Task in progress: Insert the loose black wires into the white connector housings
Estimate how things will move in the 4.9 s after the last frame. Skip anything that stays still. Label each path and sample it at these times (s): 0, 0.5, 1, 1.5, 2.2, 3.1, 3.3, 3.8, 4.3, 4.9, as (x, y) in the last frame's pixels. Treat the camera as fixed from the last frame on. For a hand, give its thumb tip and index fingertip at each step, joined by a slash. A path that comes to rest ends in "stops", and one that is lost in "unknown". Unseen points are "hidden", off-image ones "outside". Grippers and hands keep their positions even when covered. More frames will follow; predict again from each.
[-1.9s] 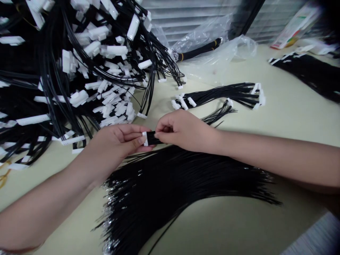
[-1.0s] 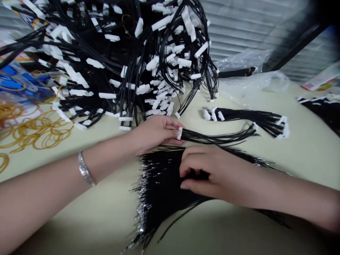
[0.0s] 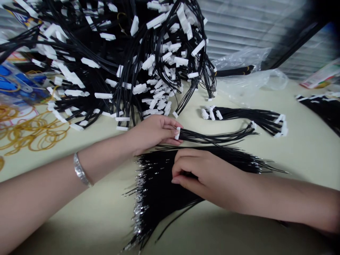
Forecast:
black wire harness with white connectors: (211, 139) (216, 135) (216, 136) (218, 135) (216, 136) (185, 134) (185, 133) (185, 132) (184, 133) (201, 120)
left hand: (181, 133)/(184, 129) (181, 133)/(184, 130) (181, 133)/(183, 129) (180, 133)/(183, 129) (180, 133)/(183, 129) (180, 134)/(182, 130) (179, 133)/(182, 129) (179, 133)/(182, 128) (180, 132)/(183, 128) (169, 111)/(172, 107)
right hand: (174, 179)/(175, 183) (186, 158)/(183, 161) (183, 152)/(182, 155) (186, 154)/(183, 153) (182, 156)/(180, 156) (194, 132)/(195, 139) (194, 129)/(194, 135) (193, 128)/(194, 134) (192, 130)/(192, 133) (161, 143)/(164, 143)

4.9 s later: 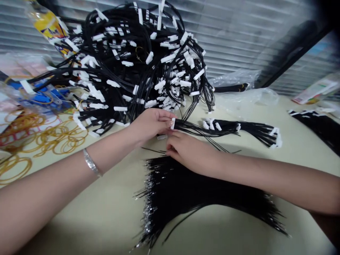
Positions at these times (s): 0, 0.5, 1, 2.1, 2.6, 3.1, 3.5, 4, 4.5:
black wire harness with white connectors: (202, 131) (200, 133) (198, 134) (186, 137) (182, 143) stops
left hand: (175, 123)/(177, 119) (173, 124)/(178, 120) (174, 124)/(178, 120) (179, 135)/(177, 130) (177, 143)/(174, 136) (176, 143)/(176, 137) (175, 143)/(176, 137) (173, 142)/(174, 136) (181, 143)/(175, 137)
right hand: (167, 150)/(169, 151) (164, 159)/(165, 162) (162, 165)/(162, 166) (200, 143)/(197, 147) (195, 148)/(195, 155) (192, 148)/(193, 155) (191, 147)/(193, 154) (188, 146)/(190, 152) (186, 146)/(186, 152)

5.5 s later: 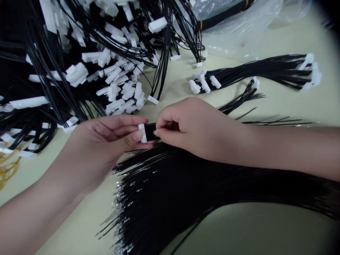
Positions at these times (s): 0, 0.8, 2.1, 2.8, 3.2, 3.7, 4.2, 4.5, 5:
black wire harness with white connectors: (150, 132) (163, 117) (152, 120) (149, 125) (147, 125) (147, 128) (146, 130) (148, 129) (186, 48)
left hand: (147, 134)/(144, 122) (125, 123)/(130, 111) (128, 125)/(133, 114) (132, 129)/(135, 120) (132, 130)/(136, 119) (135, 129)/(138, 121) (139, 131)/(142, 123) (136, 132)/(140, 124) (142, 173)/(154, 126)
right hand: (158, 133)/(165, 140) (180, 140)/(180, 145) (168, 122)/(171, 129) (160, 123)/(163, 128) (157, 131)/(159, 132) (156, 130)/(161, 133) (150, 132)/(157, 134) (155, 134)/(155, 126) unknown

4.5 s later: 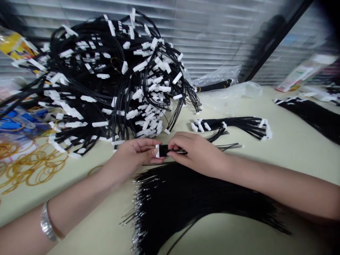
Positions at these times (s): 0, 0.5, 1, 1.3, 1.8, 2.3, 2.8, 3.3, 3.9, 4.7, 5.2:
black wire harness with white connectors: (164, 150) (194, 119) outside (233, 175) (296, 121) (235, 120) hidden hidden hidden hidden hidden
partly wired harness with white connectors: hidden hidden hidden hidden hidden hidden hidden hidden hidden (263, 96) (171, 149)
large bundle of loose black wires: (199, 193) (199, 193) (199, 193) (199, 193) (199, 193) (215, 186) (203, 187) (202, 186) (203, 183) (198, 189) (198, 189)
left hand: (161, 151)/(161, 146) (167, 172)/(170, 149) (171, 195)/(175, 155) (155, 148)/(169, 161) (177, 183)/(176, 158) (172, 225)/(179, 172) outside/(183, 168) outside/(160, 190) (145, 248)/(159, 185) (151, 162)/(156, 139) (156, 152)/(158, 144)
right hand: (171, 154)/(170, 148) (204, 123)/(200, 125) (255, 107)/(244, 126) (192, 179)/(210, 211) (314, 136)/(305, 138) (253, 130)/(249, 113) (258, 247)/(215, 163) (268, 244)/(237, 163) (262, 223)/(236, 156) (281, 77)/(270, 72) (172, 140)/(171, 139)

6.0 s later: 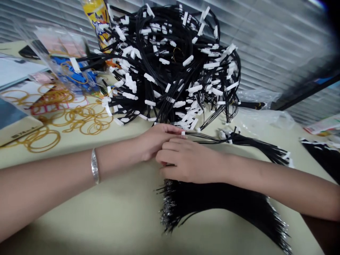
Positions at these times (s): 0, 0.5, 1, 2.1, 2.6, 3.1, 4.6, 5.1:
partly wired harness with white connectors: (205, 137) (205, 142) (208, 147) (206, 148) (199, 146) (211, 148) (197, 145) (197, 144)
small bunch of black wires: hidden hidden hidden (198, 185) hidden hidden (211, 154) (210, 154)
left hand: (187, 139)/(186, 135) (187, 141)/(188, 136) (189, 142)/(191, 137) (189, 144)/(190, 138) (193, 146)/(190, 142) (189, 145)/(188, 140) (197, 149)/(190, 143) (196, 150)/(189, 142)

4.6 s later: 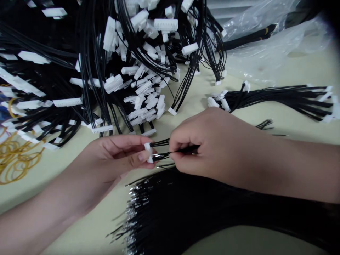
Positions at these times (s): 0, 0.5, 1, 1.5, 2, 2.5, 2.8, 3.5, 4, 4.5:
small bunch of black wires: (189, 151) (187, 151) (185, 143) (187, 143) (187, 147) (186, 148) (186, 148) (184, 152) (184, 158) (185, 163)
left hand: (156, 155)/(153, 142) (155, 157)/(151, 142) (149, 152)/(147, 140) (152, 154)/(148, 140) (154, 157)/(151, 141) (152, 157)/(152, 142) (153, 159)/(152, 142) (153, 157)/(151, 143) (154, 156)/(153, 142) (153, 158)/(155, 144)
right hand: (180, 152)/(189, 161) (177, 153)/(183, 163) (169, 152)/(177, 162) (174, 151)/(178, 162) (178, 148)/(178, 158) (175, 150)/(173, 158) (174, 149)/(174, 157) (171, 151)/(173, 159) (171, 153)/(177, 161) (171, 160)/(170, 164)

